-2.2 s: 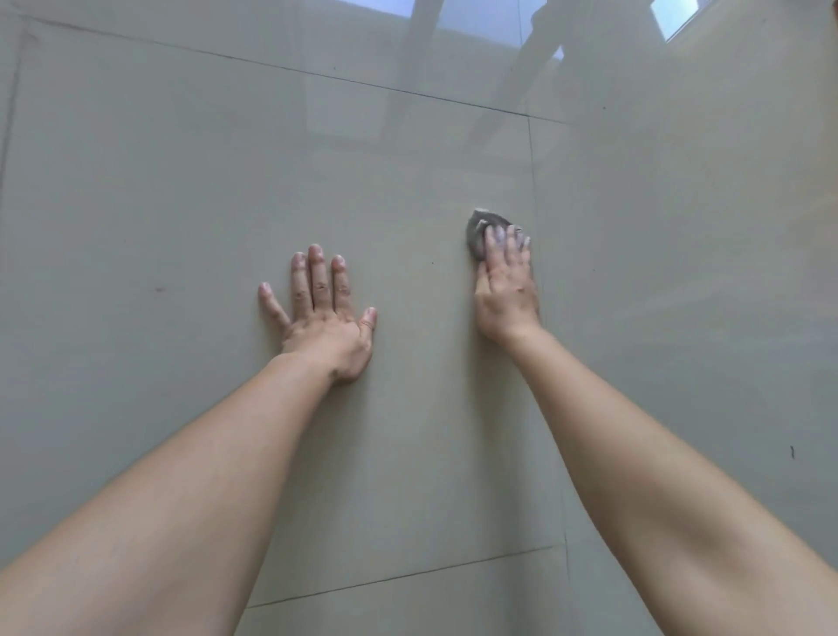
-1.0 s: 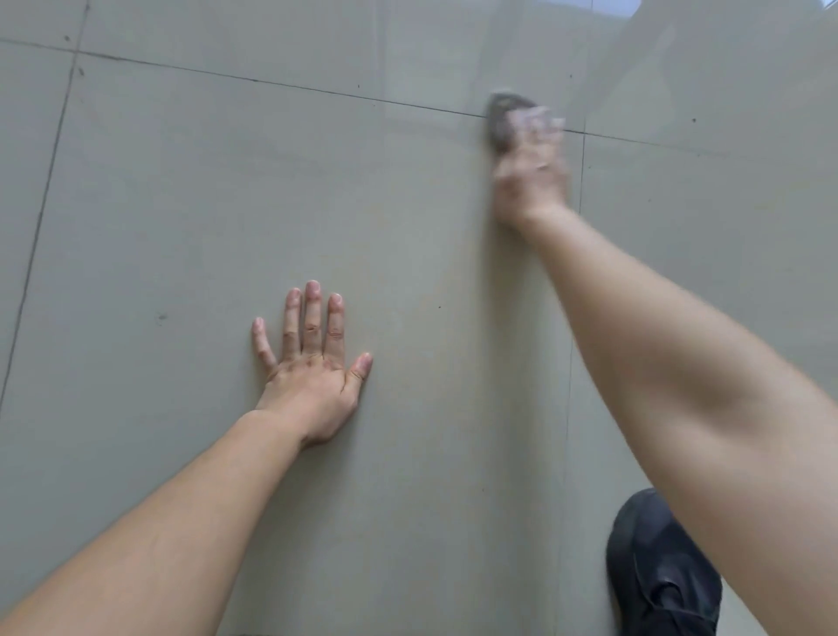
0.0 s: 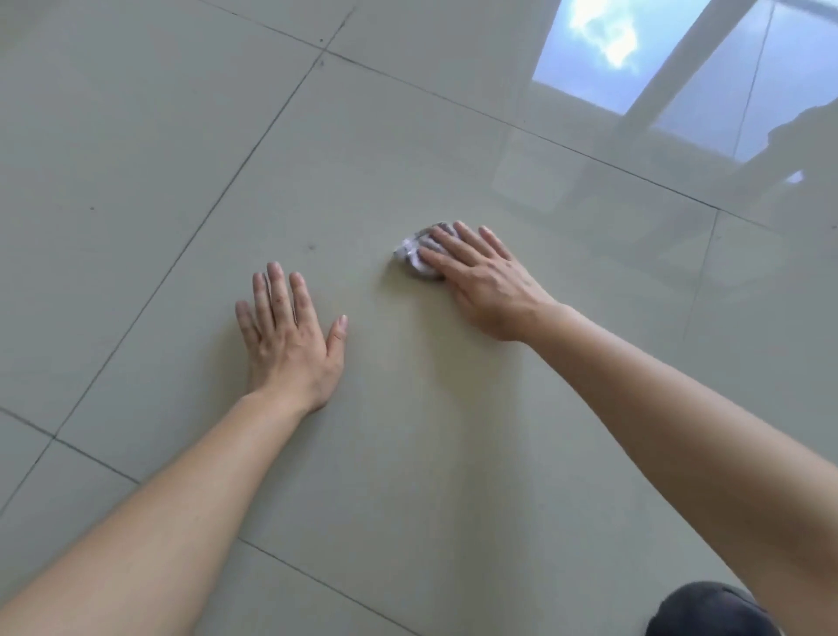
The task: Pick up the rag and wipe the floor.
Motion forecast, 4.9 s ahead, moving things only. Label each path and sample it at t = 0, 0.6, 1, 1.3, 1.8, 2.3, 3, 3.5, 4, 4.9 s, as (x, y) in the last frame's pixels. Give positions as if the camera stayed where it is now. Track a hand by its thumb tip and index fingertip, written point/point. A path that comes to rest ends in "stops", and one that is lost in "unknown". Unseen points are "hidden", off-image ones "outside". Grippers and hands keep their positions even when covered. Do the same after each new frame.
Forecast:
small dirty gray rag: (427, 252) (347, 224) (537, 106) (311, 211) (374, 182) (362, 178) (373, 148) (240, 151) (336, 38) (508, 254)
left hand: (336, 315)/(286, 275) (316, 315)/(254, 286) (317, 313)/(254, 283) (317, 312)/(255, 284) (252, 317)/(225, 297) (198, 345)/(141, 320) (234, 292)/(169, 265) (337, 255)/(226, 206) (335, 253)/(225, 204) (324, 330)/(298, 295)
right hand: (459, 281)/(428, 247) (376, 246)/(344, 221) (531, 149)/(543, 102) (341, 233)/(304, 205) (376, 226)/(374, 171) (385, 204)/(362, 169) (386, 174)/(368, 144) (269, 173)/(235, 143) (348, 72)/(337, 37) (506, 308)/(510, 255)

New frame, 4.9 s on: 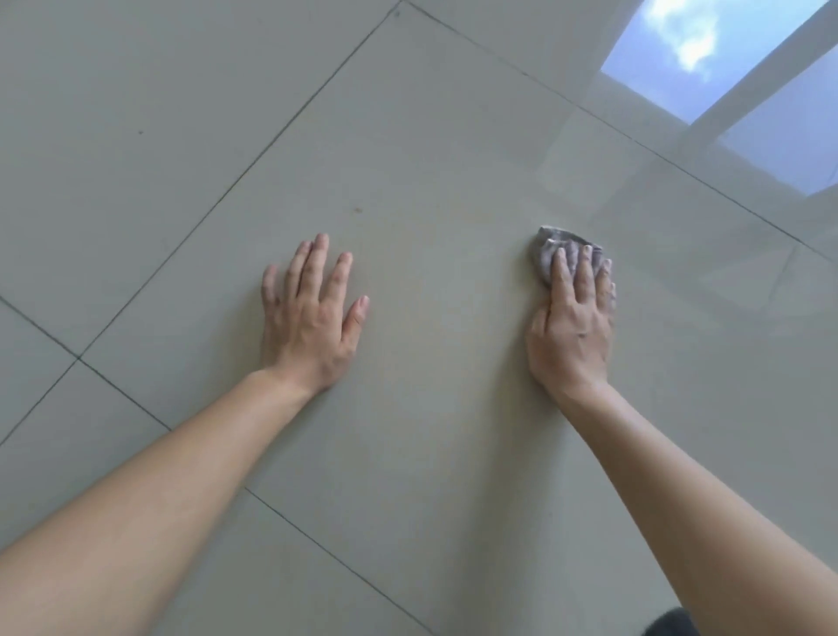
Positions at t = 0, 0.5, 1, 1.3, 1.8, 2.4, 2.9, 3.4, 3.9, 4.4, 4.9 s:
small dirty gray rag: (566, 254) (528, 359) hidden hidden hidden hidden hidden hidden hidden hidden hidden
left hand: (362, 300)/(340, 260) (269, 468)/(267, 456) unknown
right hand: (552, 310)/(566, 255) (557, 387)/(536, 367) unknown

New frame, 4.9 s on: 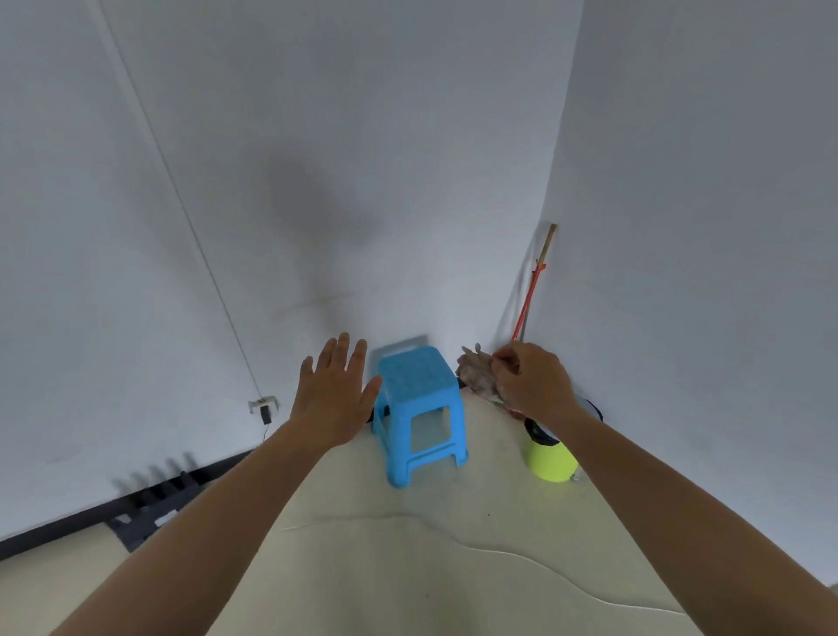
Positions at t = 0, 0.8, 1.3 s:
small dirty gray rag: (478, 374) (449, 323) (423, 349)
left hand: (374, 372)/(359, 335) (403, 325)/(396, 318) (395, 382)/(397, 373)
right hand: (497, 360)/(494, 361) (442, 324)/(453, 323) (422, 362)/(424, 351)

